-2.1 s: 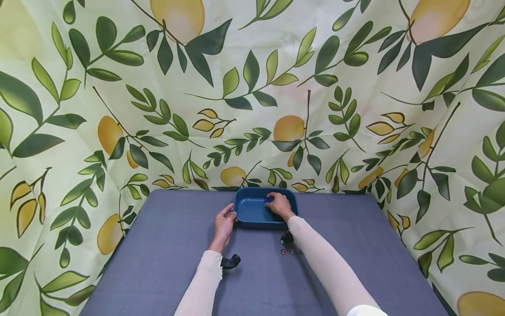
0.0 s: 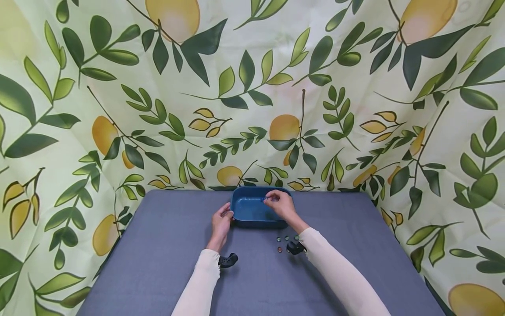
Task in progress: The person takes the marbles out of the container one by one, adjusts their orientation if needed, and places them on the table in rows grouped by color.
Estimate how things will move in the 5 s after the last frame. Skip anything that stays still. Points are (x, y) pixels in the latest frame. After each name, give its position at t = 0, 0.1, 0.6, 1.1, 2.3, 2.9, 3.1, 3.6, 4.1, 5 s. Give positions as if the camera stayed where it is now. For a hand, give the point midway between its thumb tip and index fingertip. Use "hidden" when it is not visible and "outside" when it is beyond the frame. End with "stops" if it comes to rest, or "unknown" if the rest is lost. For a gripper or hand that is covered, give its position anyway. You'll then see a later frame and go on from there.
blue glass marble: (267, 199) (268, 201) (279, 211) (284, 228) (282, 259) stops
right hand: (267, 201) (269, 202) (280, 214) (286, 232) (285, 263) (285, 263) (288, 258) (289, 227) (282, 206) (266, 194)

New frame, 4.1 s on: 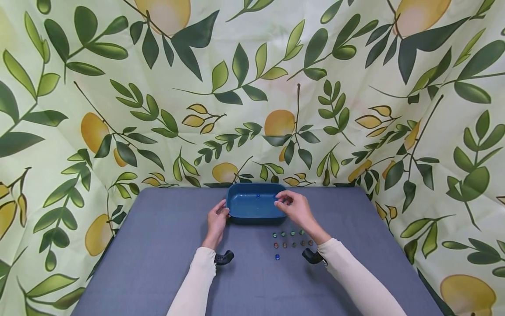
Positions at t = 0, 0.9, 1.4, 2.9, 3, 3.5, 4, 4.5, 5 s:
blue glass marble: (259, 196) (259, 196) (259, 196) (259, 199) (258, 199) (258, 197) (259, 194) (263, 197) (272, 210)
right hand: (278, 203) (262, 190) (261, 194) (260, 200) (259, 200) (260, 199) (260, 196) (263, 199) (274, 214)

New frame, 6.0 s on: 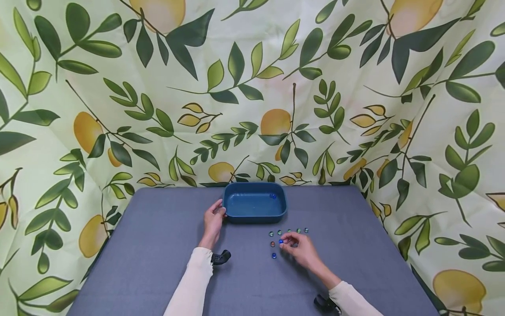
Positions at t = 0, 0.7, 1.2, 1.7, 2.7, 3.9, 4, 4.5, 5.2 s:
blue glass marble: (281, 241) (283, 252) stops
right hand: (284, 246) (286, 257) (287, 258) (288, 255) (284, 232) (268, 192) (267, 191) (256, 189) (249, 194)

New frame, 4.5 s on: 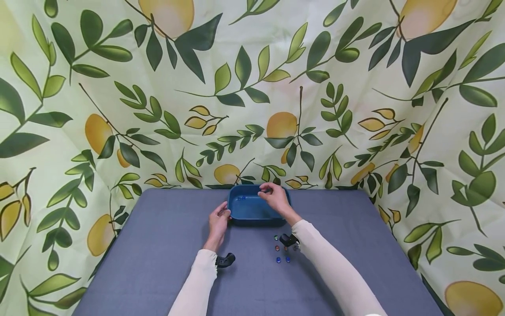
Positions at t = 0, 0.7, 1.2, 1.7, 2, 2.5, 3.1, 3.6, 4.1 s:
blue glass marble: hidden hidden (252, 200) (251, 199) (252, 199) (254, 200) (261, 198) (268, 200) (276, 211)
right hand: (262, 192) (255, 197) (252, 198) (252, 200) (253, 203) (256, 202) (262, 200) (269, 201) (278, 214)

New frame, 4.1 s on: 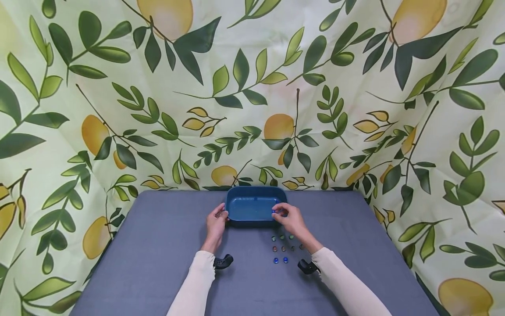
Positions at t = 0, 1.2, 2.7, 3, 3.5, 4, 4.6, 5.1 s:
blue glass marble: (274, 212) (295, 249) (298, 256) stops
right hand: (275, 215) (297, 254) (301, 260) (305, 246) (296, 218) (281, 200) (266, 190) (259, 191)

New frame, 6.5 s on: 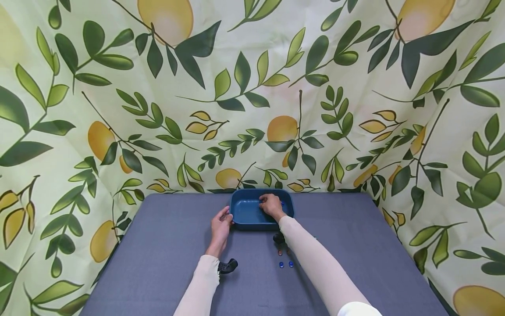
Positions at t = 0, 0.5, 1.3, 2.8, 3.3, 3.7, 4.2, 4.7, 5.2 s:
blue glass marble: (261, 204) (261, 204) (259, 199) (280, 212) (297, 225) (308, 237) (311, 252) (311, 257) (311, 258)
right hand: (261, 203) (263, 205) (259, 200) (281, 215) (298, 228) (311, 241) (315, 258) (314, 262) (313, 263)

